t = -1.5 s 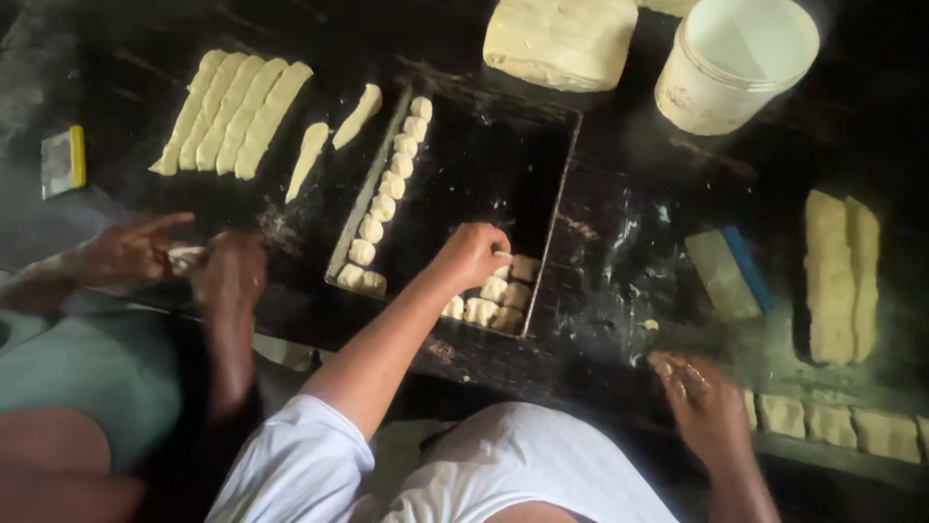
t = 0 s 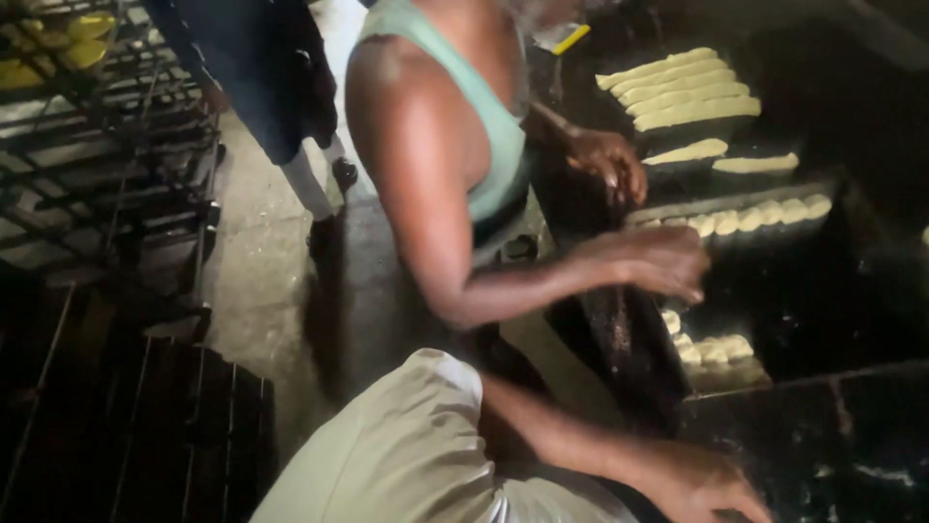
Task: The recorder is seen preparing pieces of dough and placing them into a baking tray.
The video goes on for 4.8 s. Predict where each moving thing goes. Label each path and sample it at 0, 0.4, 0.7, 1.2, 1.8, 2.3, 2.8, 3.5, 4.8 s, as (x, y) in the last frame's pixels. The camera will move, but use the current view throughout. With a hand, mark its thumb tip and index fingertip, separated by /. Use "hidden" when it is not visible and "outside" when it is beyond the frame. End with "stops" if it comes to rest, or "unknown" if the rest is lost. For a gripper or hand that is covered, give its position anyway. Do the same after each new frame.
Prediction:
small dough piece: outside outside outside outside (817, 522) outside outside outside (818, 504)
left hand: outside (767, 463)/(781, 460) (801, 449)/(819, 441) outside outside outside outside outside (830, 513)/(840, 501)

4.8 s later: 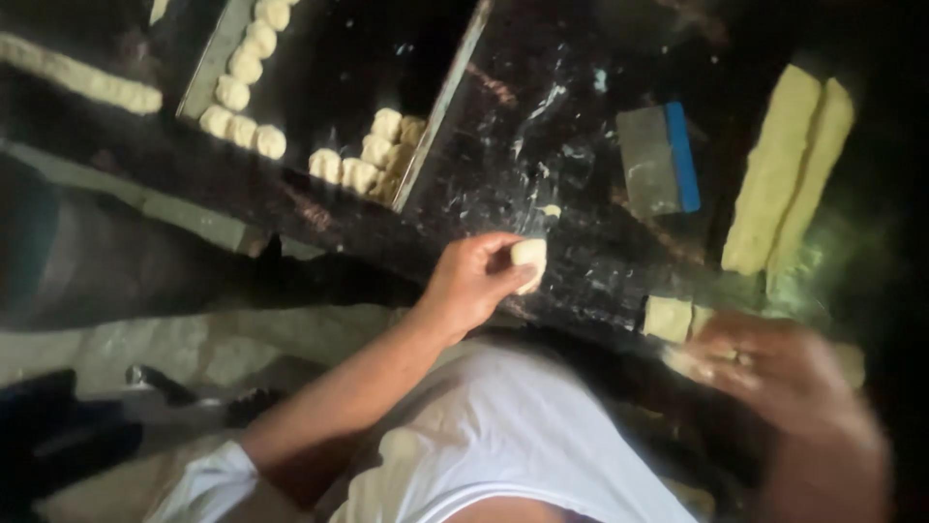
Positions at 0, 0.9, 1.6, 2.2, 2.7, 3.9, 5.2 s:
small dough piece: (528, 263) (535, 278) (544, 286) (382, 172) (373, 173) (424, 192) (424, 192)
small dough piece: (668, 318) (668, 318) (668, 318) (668, 318) (668, 318) (741, 390) (628, 300)
left hand: (532, 270)/(534, 250) (534, 288)/(536, 280) (375, 223)/(365, 188) (387, 168)/(392, 161) (384, 177)/(394, 165) (665, 376)/(677, 346) (607, 298)/(621, 286)
right hand: (688, 355)/(682, 346) (562, 279)/(561, 263) (561, 287)/(555, 264) (487, 210)/(480, 187) (585, 292)/(592, 273) (738, 390)/(749, 371) (691, 349)/(684, 332)

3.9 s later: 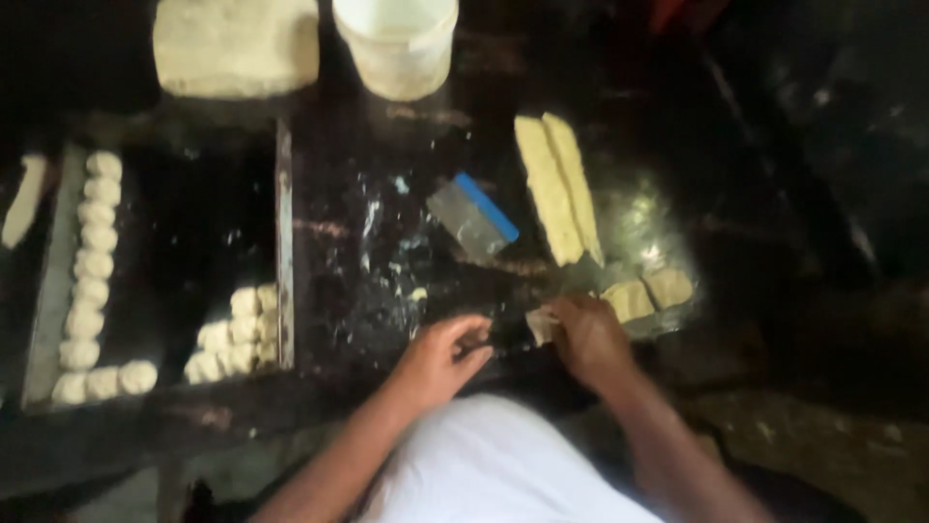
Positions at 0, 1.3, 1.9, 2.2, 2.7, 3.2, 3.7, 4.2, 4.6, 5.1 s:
small dough piece: (543, 324) (380, 319) (341, 318) (357, 326) (387, 320) (359, 316) (348, 322) (349, 314) (339, 311) (336, 324)
left hand: (489, 351)/(487, 321) (399, 321)/(406, 304) (380, 308)/(395, 297) (384, 312)/(387, 299) (416, 330)/(408, 292) (384, 317)/(386, 294) (366, 324)/(367, 301) (373, 314)/(373, 290) (378, 314)/(379, 289) (378, 328)/(367, 302)
right hand: (556, 323)/(549, 303) (488, 318)/(480, 307) (394, 329)/(398, 306) (423, 318)/(419, 303) (431, 306)/(432, 290) (497, 269)/(491, 256) (552, 201)/(544, 193) (489, 320)/(470, 300) (404, 326)/(388, 314) (377, 321)/(339, 300)

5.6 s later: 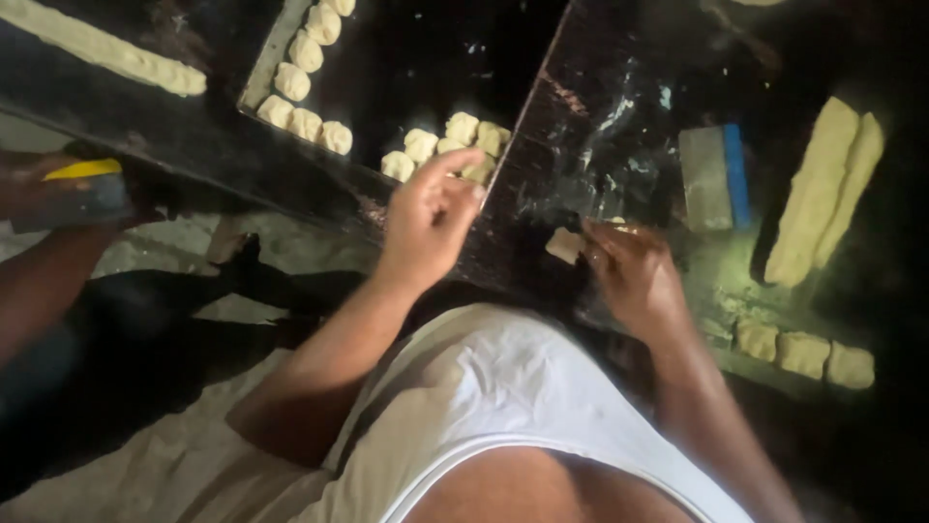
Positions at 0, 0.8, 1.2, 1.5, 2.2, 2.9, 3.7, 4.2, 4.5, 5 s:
small dough piece: (566, 244) (424, 126) (431, 142) (426, 137) (466, 162) stops
small dough piece: (756, 340) (756, 340) (756, 340) (756, 340) (753, 376) (628, 305) (640, 306) (646, 295) (655, 301) (655, 309)
left hand: (483, 191)/(485, 155) (380, 136)/(377, 113) (411, 126)/(431, 124) (411, 122)/(429, 125) (652, 290)/(664, 273) (626, 322)/(635, 283) (637, 325)/(646, 313) (638, 291)/(657, 287) (644, 295)/(646, 288) (648, 329)/(646, 300)
right hand: (592, 250)/(587, 228) (445, 128)/(438, 117) (542, 176)/(538, 152) (675, 290)/(677, 275) (754, 390)/(765, 384) (841, 315)/(868, 294) (653, 313)/(662, 295) (638, 325)/(666, 309) (656, 307)/(668, 297) (675, 308)/(684, 294)

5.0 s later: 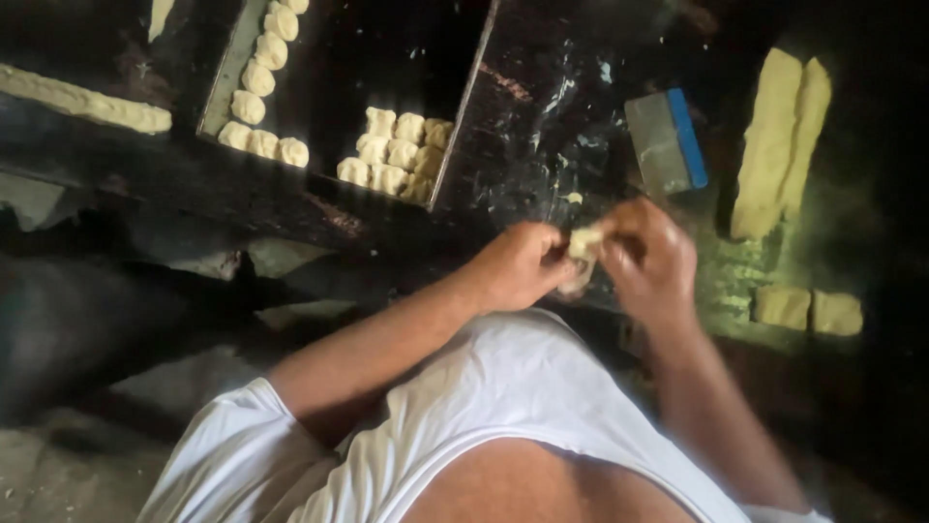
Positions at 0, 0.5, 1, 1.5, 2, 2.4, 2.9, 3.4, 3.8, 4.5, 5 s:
small dough piece: (582, 247) (566, 229) (566, 252) (567, 253) (283, 186) (285, 186) stops
small dough piece: (782, 307) (782, 307) (782, 307) (782, 307) (782, 307) (782, 307) (742, 321) (683, 334) (579, 265) (558, 261) (540, 245)
left hand: (576, 266)/(571, 239) (563, 229)/(570, 223) (530, 243)/(526, 180) (295, 208)/(278, 174) (227, 211)/(212, 189) (286, 205)/(278, 197) (367, 182)/(361, 177) (603, 312)/(615, 282) (575, 251)/(582, 265) (552, 284)/(550, 262) (542, 245)/(549, 232)
right hand: (600, 242)/(604, 226) (578, 260)/(590, 258) (587, 243)/(584, 236) (576, 250)/(572, 233) (304, 173)/(306, 161) (396, 145)/(385, 142) (763, 308)/(750, 285) (707, 340)/(718, 326) (579, 301)/(597, 272) (577, 251)/(586, 235) (555, 287)/(555, 274)

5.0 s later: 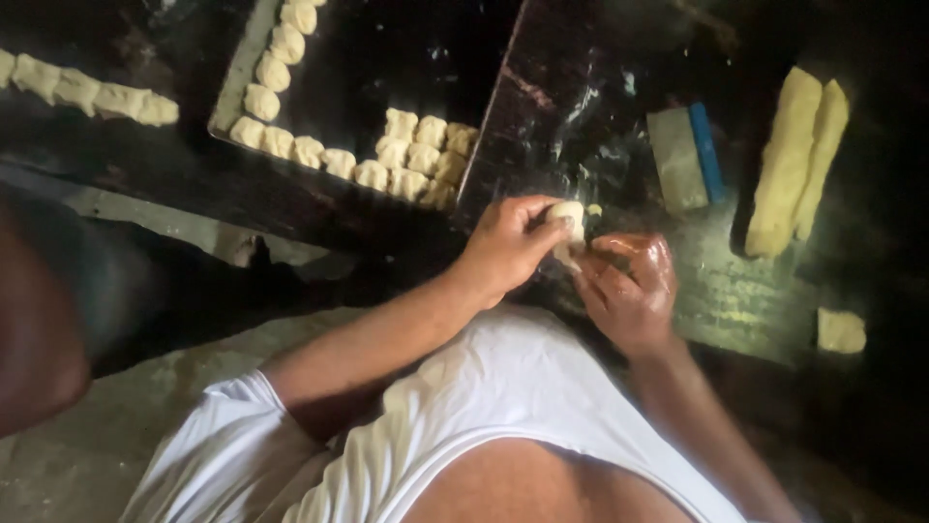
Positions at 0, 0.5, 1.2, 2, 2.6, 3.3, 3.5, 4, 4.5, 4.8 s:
small dough piece: (568, 227) (550, 242) (444, 186) (386, 146) (343, 145) (353, 146) stops
small dough piece: (840, 330) (840, 330) (840, 330) (840, 330) (829, 340) (815, 353) (678, 337) (579, 282) (585, 273) (578, 261)
left hand: (570, 226)/(577, 214) (536, 221)/(533, 161) (365, 248)/(358, 216) (362, 138)/(385, 139) (334, 130)/(345, 128) (561, 228)/(579, 196) (657, 330)/(673, 284) (582, 277)/(592, 261) (573, 295)/(568, 262) (564, 271)/(587, 248)
right hand: (579, 271)/(582, 257) (571, 239)/(566, 231) (454, 185)/(450, 164) (538, 174)/(529, 153) (757, 282)/(756, 271) (824, 367)/(846, 360) (724, 339)/(735, 324) (603, 312)/(617, 305) (592, 264)/(602, 256) (567, 303)/(586, 280)

